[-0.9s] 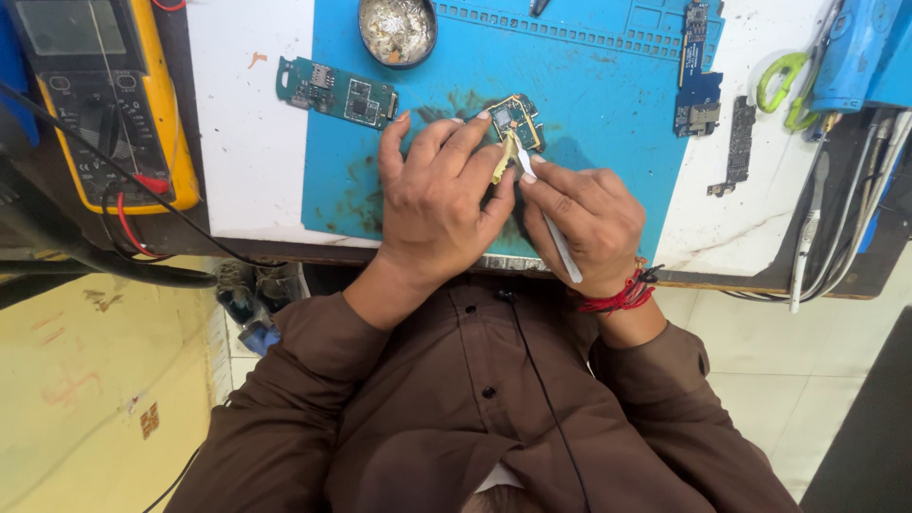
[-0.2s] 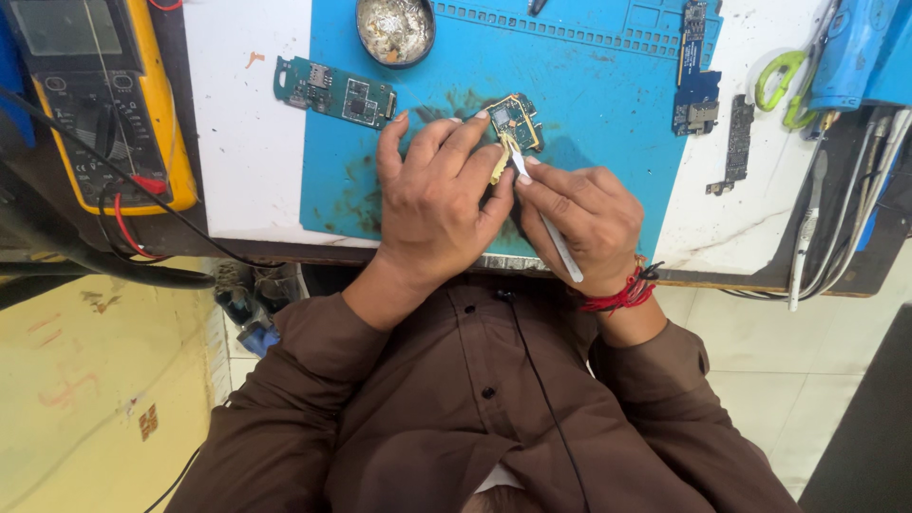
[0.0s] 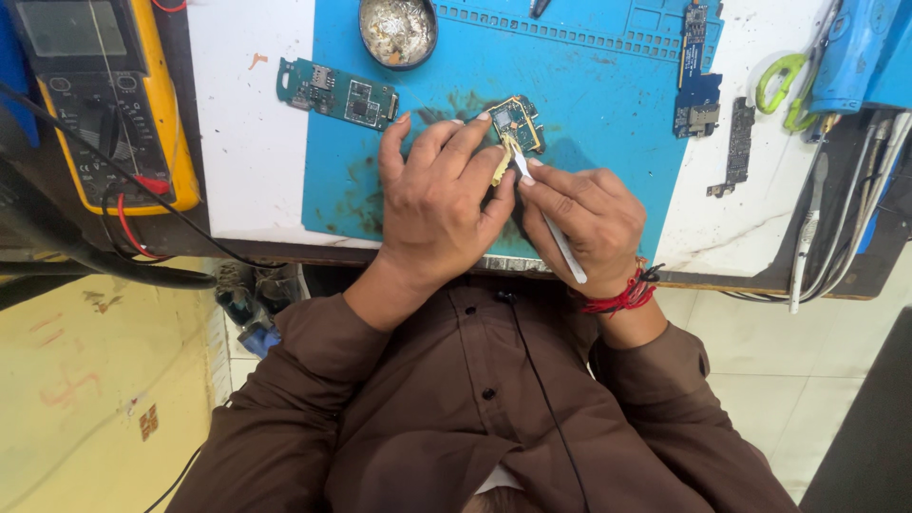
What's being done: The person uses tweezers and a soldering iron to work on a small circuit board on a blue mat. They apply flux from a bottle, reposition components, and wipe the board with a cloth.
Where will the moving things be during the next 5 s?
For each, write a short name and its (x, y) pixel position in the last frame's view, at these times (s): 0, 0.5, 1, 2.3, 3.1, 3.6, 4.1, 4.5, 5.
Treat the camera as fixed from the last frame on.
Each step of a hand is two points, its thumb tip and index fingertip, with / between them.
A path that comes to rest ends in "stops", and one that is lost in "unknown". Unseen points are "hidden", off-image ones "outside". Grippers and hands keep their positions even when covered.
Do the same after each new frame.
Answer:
metal tweezers: (551, 224) (553, 224) (551, 223) (625, 191) (593, 213) (650, 178) (617, 192) (580, 223) (574, 224)
small yellow cloth: (503, 161) (504, 161) (504, 161) (496, 137) (521, 26) stops
round metal flux tin: (398, 31) (398, 31) (398, 31) (398, 31) (398, 31) (398, 31) (494, 191) stops
left hand: (509, 174)/(498, 149) (508, 176)/(498, 149) (508, 174)/(498, 151) (488, 135)/(486, 121) (502, 232)/(493, 222) (439, 72)/(371, 1) (527, 217)/(478, 144) (524, 223)/(480, 154) (524, 222)/(479, 153)
right hand: (528, 194)/(525, 178) (530, 196)/(529, 182) (529, 196)/(528, 180) (601, 168)/(618, 151) (562, 227)/(559, 200) (621, 164)/(649, 150) (593, 185)/(612, 172) (551, 208)/(566, 203) (544, 207)/(555, 202)

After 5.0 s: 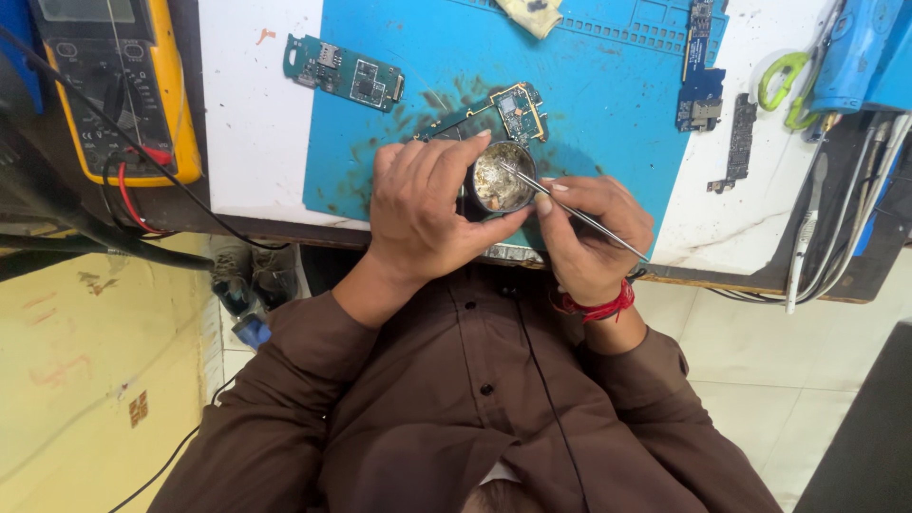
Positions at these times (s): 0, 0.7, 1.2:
metal tweezers: (574, 212) (603, 199) (590, 176)
round metal flux tin: (502, 178) (493, 168) (435, 22)
left hand: (525, 209)/(483, 137) (522, 197)/(473, 116) (473, 94)/(436, 24)
right hand: (546, 195)/(557, 190) (583, 187)/(595, 177) (563, 165)/(574, 152)

